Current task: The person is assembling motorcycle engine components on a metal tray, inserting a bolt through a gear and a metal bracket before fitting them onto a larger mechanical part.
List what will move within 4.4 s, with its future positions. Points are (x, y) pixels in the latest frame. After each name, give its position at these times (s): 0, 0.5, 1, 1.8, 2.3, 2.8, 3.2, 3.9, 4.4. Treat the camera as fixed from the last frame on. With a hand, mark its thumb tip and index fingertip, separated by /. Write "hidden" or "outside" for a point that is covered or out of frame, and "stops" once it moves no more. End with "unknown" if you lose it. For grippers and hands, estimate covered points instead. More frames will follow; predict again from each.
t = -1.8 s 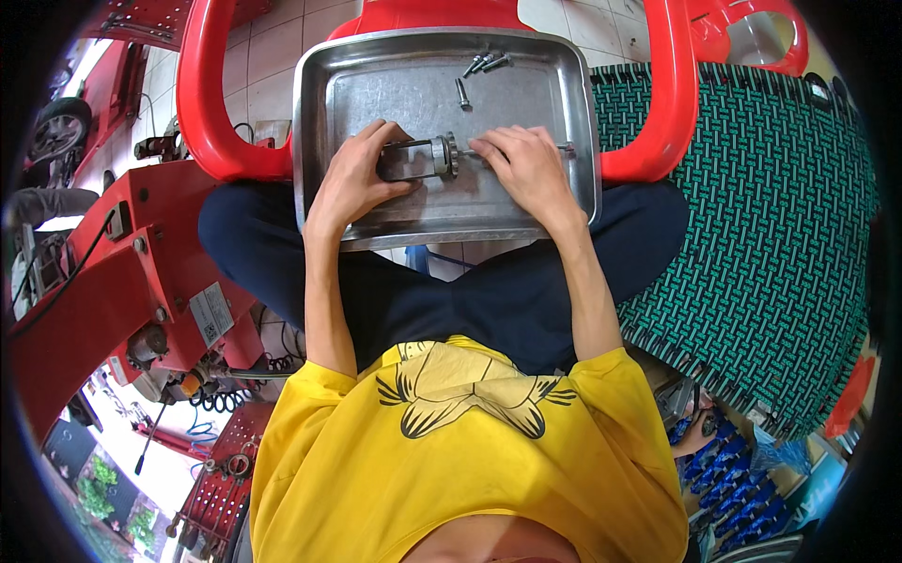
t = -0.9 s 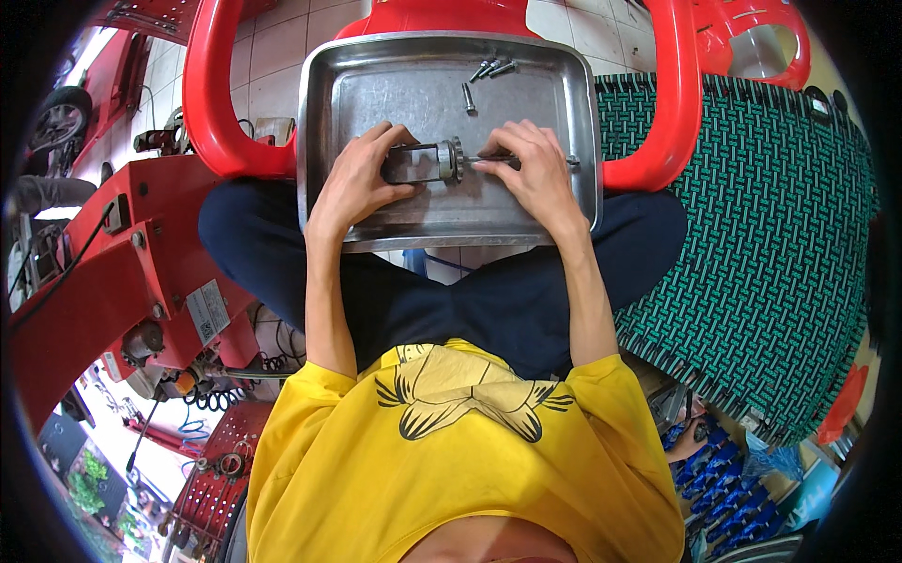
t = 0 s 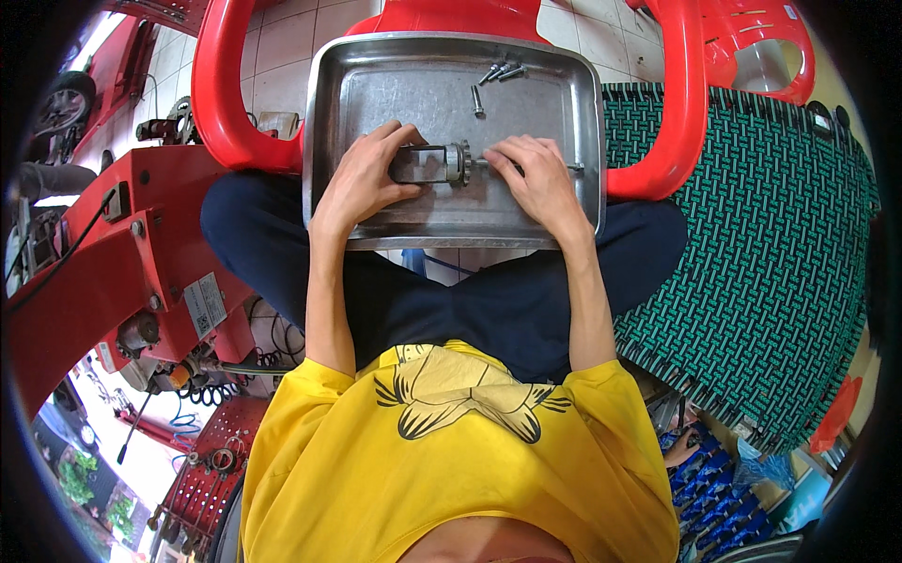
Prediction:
long thin bolt: (524, 165) (521, 166) (525, 167) (494, 179) (496, 177) (506, 175) (516, 171) stops
left hand: (413, 190)/(415, 142) (414, 190)/(413, 144) (415, 188)/(418, 143) (444, 189)/(445, 139) (436, 187)/(442, 138) (435, 189)/(436, 140) (432, 186)/(432, 138) stops
right hand: (484, 166)/(490, 155) (488, 171)/(493, 155) (483, 164)/(486, 158) (471, 173)/(474, 161) (470, 171)/(471, 154) (468, 170)/(474, 151) (471, 173)/(473, 156) (472, 157)/(473, 147) (472, 166)/(475, 157)

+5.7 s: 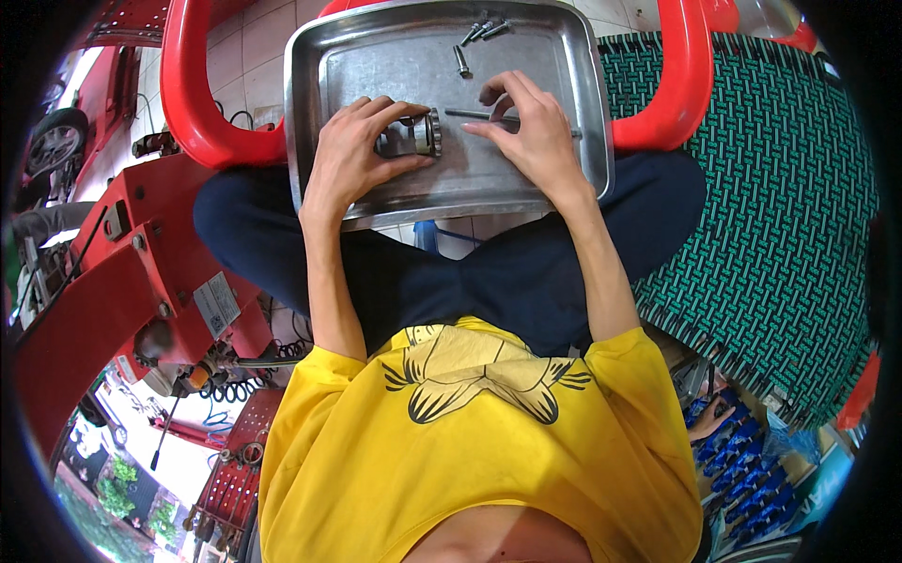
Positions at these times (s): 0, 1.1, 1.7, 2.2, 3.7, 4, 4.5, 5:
metal cylindrical assembly with gear: (409, 137) (359, 37) stops
long thin bolt: (510, 121) (496, 104) (460, 30) stops
short silver bolt: (462, 62) (462, 62) (456, 62) hidden (452, 45) (453, 51) stops
left hand: (422, 160)/(419, 110) (394, 112)/(364, 69) (465, 96)/(458, 80) (450, 77)/(463, 59) (455, 53)/(447, 33) (451, 55)/(446, 40) (450, 39)/(445, 57) (449, 28)/(451, 64)
right hand: (470, 123)/(484, 96) (490, 134)/(493, 106) (497, 56)/(485, 23) (495, 66)/(506, 48) (462, 44)/(469, 35) (460, 51)/(469, 42) (461, 53)/(462, 40) (459, 43)/(467, 46)

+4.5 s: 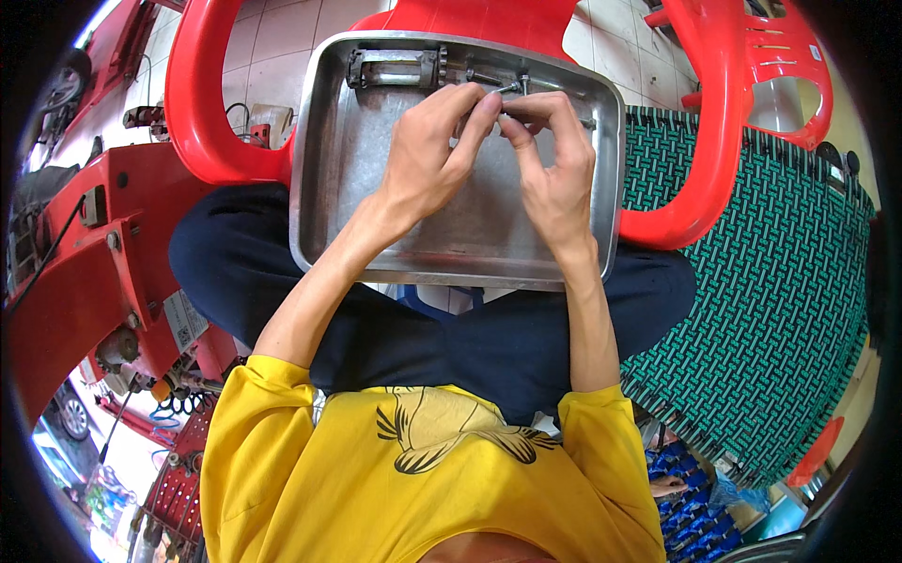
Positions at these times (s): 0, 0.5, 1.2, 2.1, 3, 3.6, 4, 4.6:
short silver bolt: (498, 111) (497, 116) (513, 103) hidden hidden (520, 114) stops
left hand: (496, 103)/(481, 117) (501, 94)/(486, 127) (503, 112)/(497, 104) (498, 105)/(482, 112) (507, 115)/(495, 115) (508, 121)/(502, 102) (515, 125)/(503, 103) (510, 127)/(512, 103)
right hand: (502, 120)/(507, 107) (504, 109)/(506, 111) (519, 111)/(510, 114) (500, 116)/(500, 112) (515, 115)/(510, 115) (528, 109)/(519, 110) stops

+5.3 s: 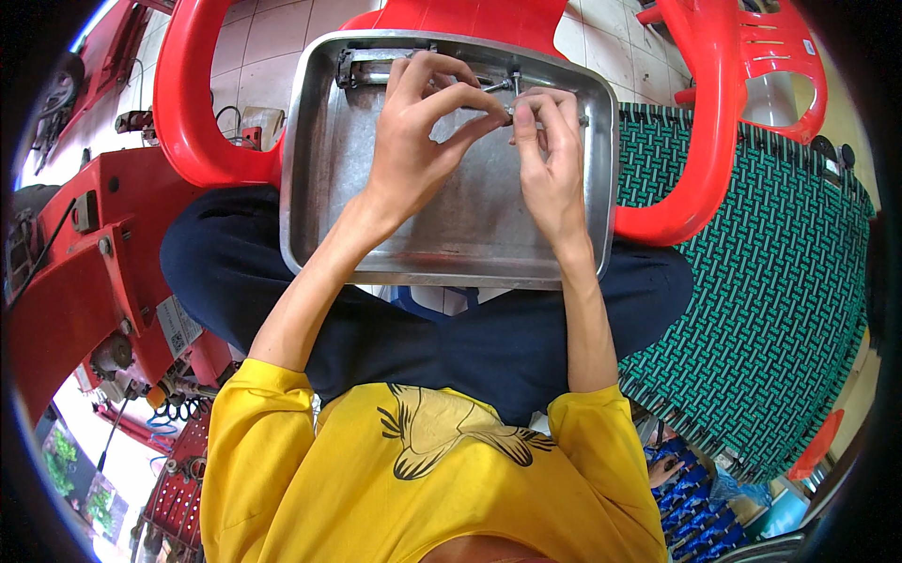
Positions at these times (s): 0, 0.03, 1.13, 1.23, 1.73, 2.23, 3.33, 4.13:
left hand: (487, 126)/(497, 104) (488, 126)/(497, 103) (496, 127)/(485, 97) (497, 126)/(488, 96) (494, 124)/(486, 96) (502, 125)/(490, 95) (502, 114)/(494, 103) (497, 122)/(489, 93)

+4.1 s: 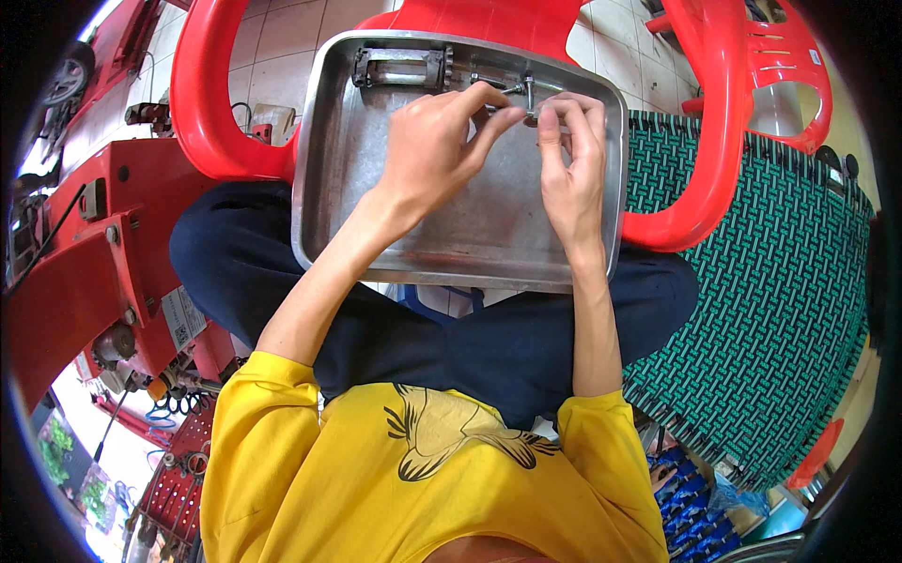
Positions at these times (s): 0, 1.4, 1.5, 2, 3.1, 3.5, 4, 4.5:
left hand: (512, 125)/(505, 97) (513, 114)/(503, 97) (511, 116)/(502, 97) (502, 117)/(501, 101) (515, 114)/(506, 101) (511, 109)/(502, 107) (522, 117)/(518, 117) (530, 125)/(522, 119)

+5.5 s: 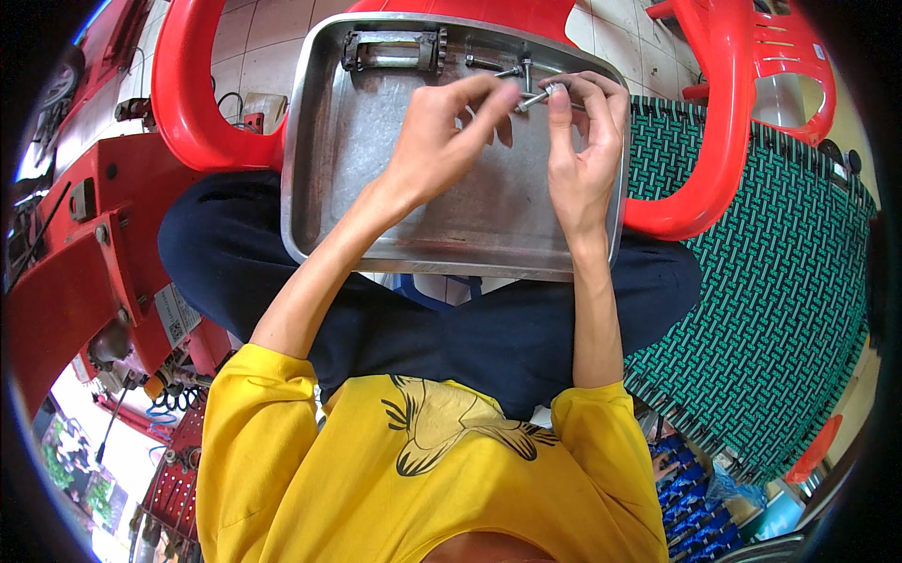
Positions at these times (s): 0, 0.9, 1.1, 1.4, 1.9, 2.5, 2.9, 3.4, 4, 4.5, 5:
left hand: (528, 107)/(516, 103) (521, 93)/(511, 109) (515, 94)/(510, 104) (520, 101)/(510, 103) (527, 106)/(514, 105) (520, 102)/(511, 112) (517, 101)/(507, 101) (521, 94)/(515, 98) (500, 79)/(500, 97) (523, 110)/(514, 103) (520, 111)/(520, 109)
right hand: (546, 89)/(546, 82) (547, 90)/(545, 82) (544, 92)/(546, 82) (543, 91)/(546, 83) (545, 91)/(547, 82) (545, 90)/(552, 79) (545, 91)/(551, 81) (548, 90)/(552, 79) (549, 89)/(553, 81) (537, 91)/(546, 78) (518, 101)/(538, 86)

